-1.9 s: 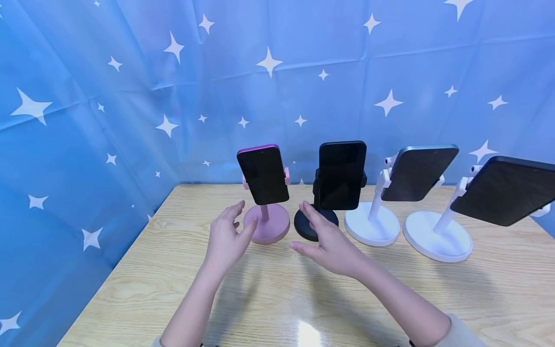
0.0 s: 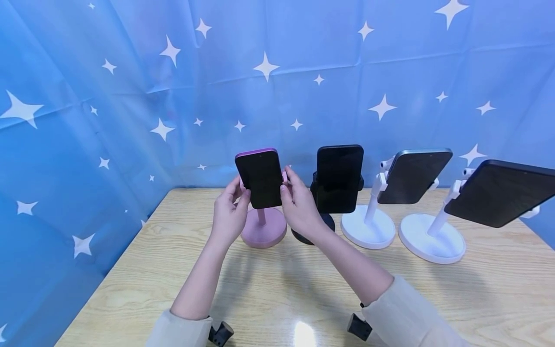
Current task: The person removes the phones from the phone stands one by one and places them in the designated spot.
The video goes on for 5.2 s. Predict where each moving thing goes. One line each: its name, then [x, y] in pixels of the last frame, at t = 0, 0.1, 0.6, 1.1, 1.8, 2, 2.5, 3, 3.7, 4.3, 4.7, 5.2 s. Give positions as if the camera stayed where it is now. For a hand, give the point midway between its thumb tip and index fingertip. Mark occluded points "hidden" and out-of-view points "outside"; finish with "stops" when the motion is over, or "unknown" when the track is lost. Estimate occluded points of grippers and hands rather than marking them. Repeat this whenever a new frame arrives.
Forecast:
purple-edged phone: [261, 178] [260, 178] [261, 182] [262, 187] [265, 194] [267, 196] [281, 206] [307, 215] [350, 228] [376, 238] [378, 249] [377, 253]
pink phone stand: [262, 216] [261, 216] [262, 217] [262, 219] [263, 230] [264, 234] [274, 245] [292, 257] [316, 265] [336, 270] [337, 276] [339, 279]
left hand: [254, 182] [255, 184] [254, 187] [253, 191] [254, 199] [255, 202] [267, 215] [289, 224] [328, 236] [351, 243] [352, 251] [353, 256]
right hand: [291, 175] [291, 176] [289, 181] [290, 186] [292, 194] [294, 197] [311, 208] [341, 218] [383, 233] [410, 248] [412, 256] [413, 262]

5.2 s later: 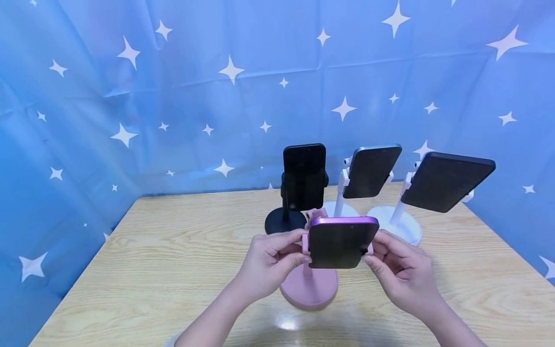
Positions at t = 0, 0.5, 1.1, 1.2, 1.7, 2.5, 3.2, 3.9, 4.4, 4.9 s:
purple-edged phone: [341, 243] [340, 244] [335, 244] [336, 245] [336, 240] [335, 244] [340, 256] [374, 264] [405, 272] [403, 282]
pink phone stand: [308, 271] [311, 272] [305, 276] [304, 276] [304, 272] [305, 273] [311, 266] [314, 266] [313, 267] [298, 265]
left hand: [320, 248] [321, 244] [338, 243] [339, 242] [327, 253] [323, 261] [334, 256] [344, 230] [342, 234] [321, 226]
right hand: [371, 248] [371, 249] [322, 238] [311, 227] [323, 218] [323, 227] [333, 252] unknown

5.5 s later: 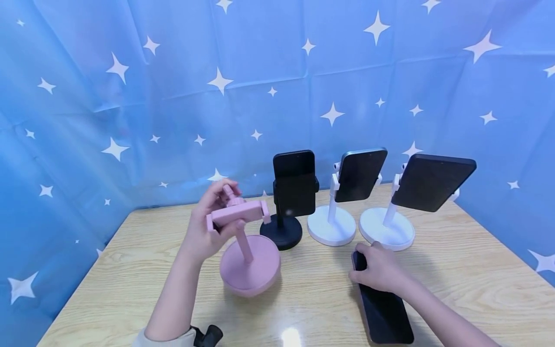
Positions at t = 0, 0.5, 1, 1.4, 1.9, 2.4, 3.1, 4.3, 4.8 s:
purple-edged phone: [382, 301] [381, 305] [378, 306] [376, 305] [373, 303] stops
pink phone stand: [244, 243] [225, 231] [225, 218] stops
left hand: [249, 202] [229, 191] [235, 178] [236, 177] [235, 181] [234, 182] [229, 185] [229, 183] [216, 191]
right hand: [361, 265] [359, 274] [356, 273] [354, 272] [353, 269] [353, 268] [350, 274] stops

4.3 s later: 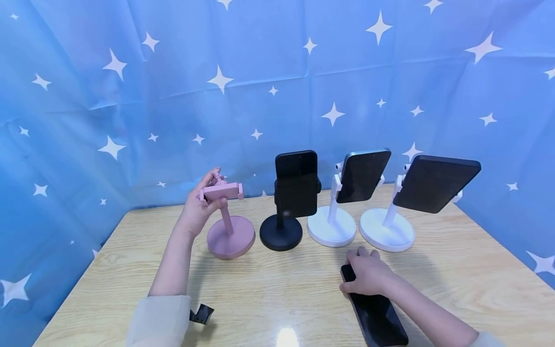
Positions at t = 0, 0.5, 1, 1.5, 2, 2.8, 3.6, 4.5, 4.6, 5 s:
black phone: [297, 183] [297, 183] [297, 183] [297, 183] [297, 183] [297, 183] [295, 185] [306, 201] [308, 205] [316, 220]
black phone stand: [280, 219] [280, 219] [280, 219] [280, 219] [280, 219] [282, 221] [282, 222] [288, 240] [289, 246] [292, 261]
left hand: [230, 183] [216, 191] [251, 221] [278, 212] [284, 198] [289, 187] [288, 187] [294, 201] [296, 205] [303, 222]
right hand: [351, 277] [350, 278] [341, 267] [323, 230] [323, 205] [322, 179] [321, 183] [333, 200] [335, 203] [344, 219]

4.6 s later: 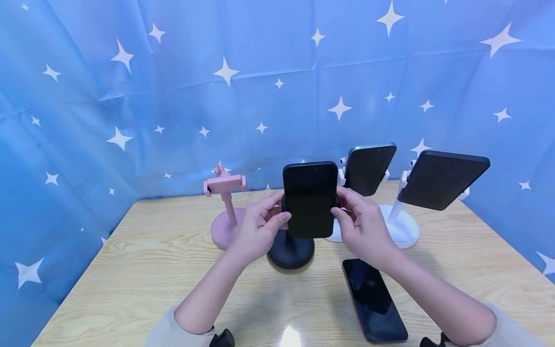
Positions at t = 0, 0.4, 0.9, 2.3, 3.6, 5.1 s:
black phone: [310, 200] [317, 215] [323, 230] [322, 232] [316, 230] [314, 230]
black phone stand: [290, 240] [294, 255] [295, 264] stops
left hand: [298, 200] [304, 216] [308, 231] [321, 227] [314, 242] [311, 241]
right hand: [338, 199] [346, 215] [351, 231] [313, 215] [308, 207] [307, 206]

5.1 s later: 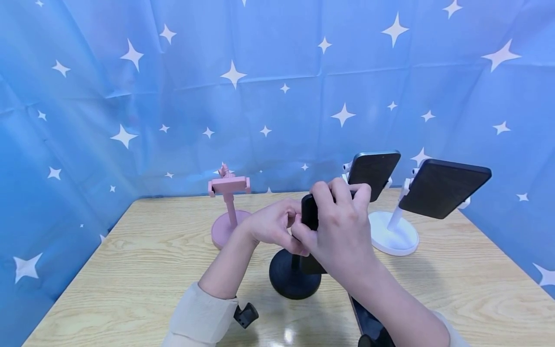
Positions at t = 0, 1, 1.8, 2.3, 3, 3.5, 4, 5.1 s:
black phone: [319, 233] [321, 244] [325, 252] [323, 259] [384, 265] [426, 302] [424, 305] [415, 302]
black phone stand: [295, 264] [296, 264] [296, 266] [295, 269] [299, 256] [289, 228] [283, 215] [282, 213]
left hand: [315, 244] [322, 241] [330, 234] [330, 234] [331, 227] [322, 197] [313, 186] [307, 183]
right hand: [313, 209] [315, 222] [314, 233] [314, 251] [372, 233] [405, 261] [402, 265] [389, 275]

